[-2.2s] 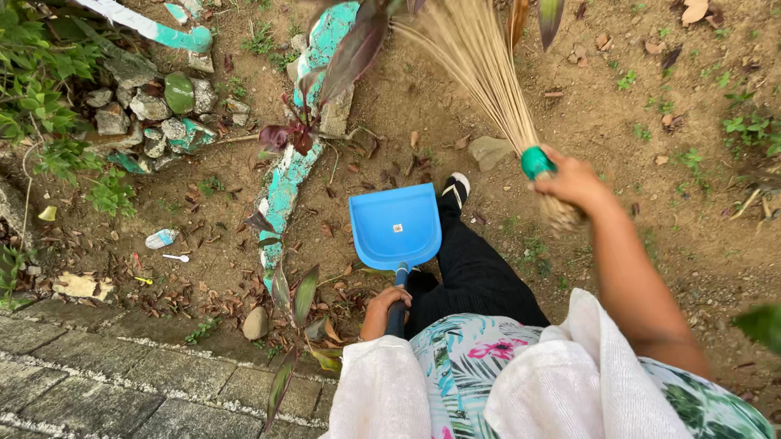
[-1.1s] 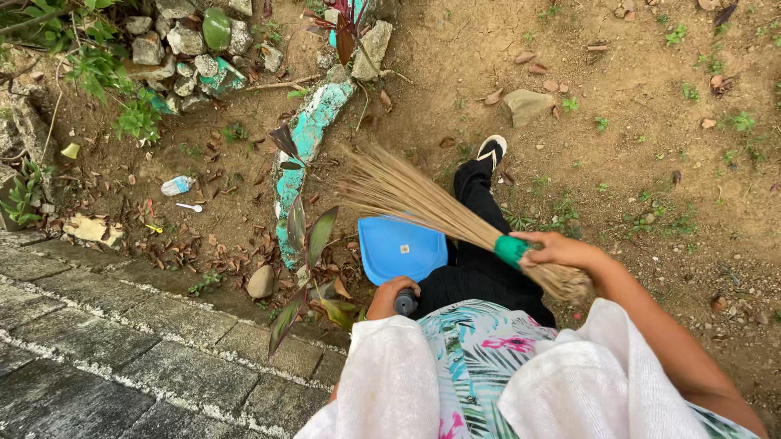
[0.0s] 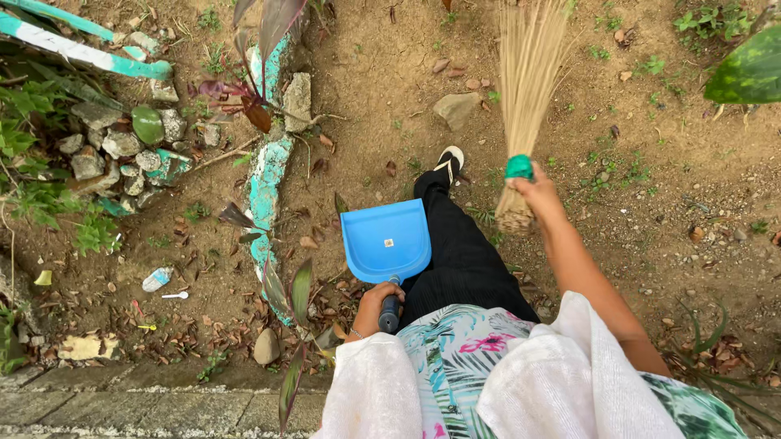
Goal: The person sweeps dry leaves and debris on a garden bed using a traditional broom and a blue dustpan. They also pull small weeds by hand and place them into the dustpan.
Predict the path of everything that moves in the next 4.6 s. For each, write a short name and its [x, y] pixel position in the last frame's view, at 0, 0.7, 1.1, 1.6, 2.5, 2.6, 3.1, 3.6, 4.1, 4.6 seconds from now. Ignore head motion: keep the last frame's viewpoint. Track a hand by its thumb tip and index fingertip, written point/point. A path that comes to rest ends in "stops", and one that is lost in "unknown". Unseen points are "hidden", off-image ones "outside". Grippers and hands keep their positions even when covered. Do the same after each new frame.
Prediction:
stick broom with green band: [522, 128] [535, 11] outside outside outside outside outside outside outside outside
blue long-handled dustpan: [388, 244] [408, 55] outside outside outside outside outside outside outside outside
left hand: [402, 308]/[401, 297] [415, 144]/[418, 127] [416, 31]/[427, 9] outside outside outside outside outside outside outside
right hand: [511, 185]/[520, 165] [582, 49]/[547, 62] outside outside outside outside outside outside outside outside

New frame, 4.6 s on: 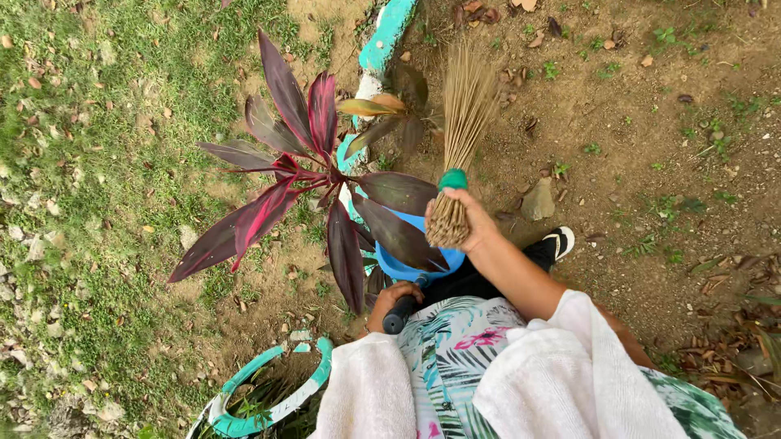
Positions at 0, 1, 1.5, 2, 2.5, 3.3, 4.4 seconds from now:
stick broom with green band: [458, 159] [442, 131] [499, 148] [459, 15] outside outside [514, 63]
blue long-handled dustpan: [421, 238] [429, 221] [435, 180] [425, 144] [412, 106] [428, 76] [417, 104]
left hand: [419, 304]/[420, 299] [416, 284]/[417, 281] [418, 272]/[420, 264] [423, 232]/[422, 226] [428, 187]/[427, 179] [448, 157]/[445, 148] [401, 178]/[401, 171]
right hand: [456, 189]/[445, 194] [448, 152]/[434, 151] [498, 158]/[483, 165] [495, 28]/[463, 37] outside outside [488, 77]/[472, 91]

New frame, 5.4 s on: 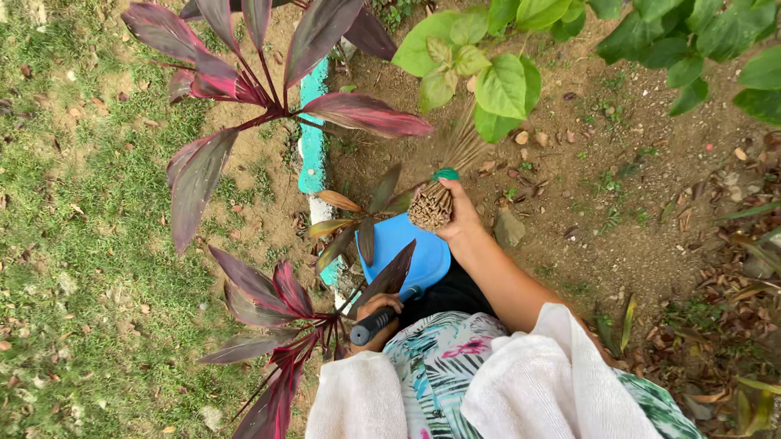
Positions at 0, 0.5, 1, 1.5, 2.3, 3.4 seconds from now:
stick broom with green band: [454, 166] [417, 100] [404, 33] [409, 48] [462, 120] [457, 187]
blue long-handled dustpan: [405, 252] [405, 229] [374, 227] [380, 211] [410, 221] [424, 253]
left hand: [397, 316]/[398, 310] [409, 297]/[406, 290] [411, 285]/[405, 277] [412, 269]/[406, 260] [422, 285]/[417, 275] [414, 324]/[416, 318]
right hand: [447, 179]/[434, 183] [415, 114]/[403, 123] [440, 48]/[421, 45] [440, 65]/[420, 64] [488, 129]/[464, 129] [467, 219]/[450, 219]

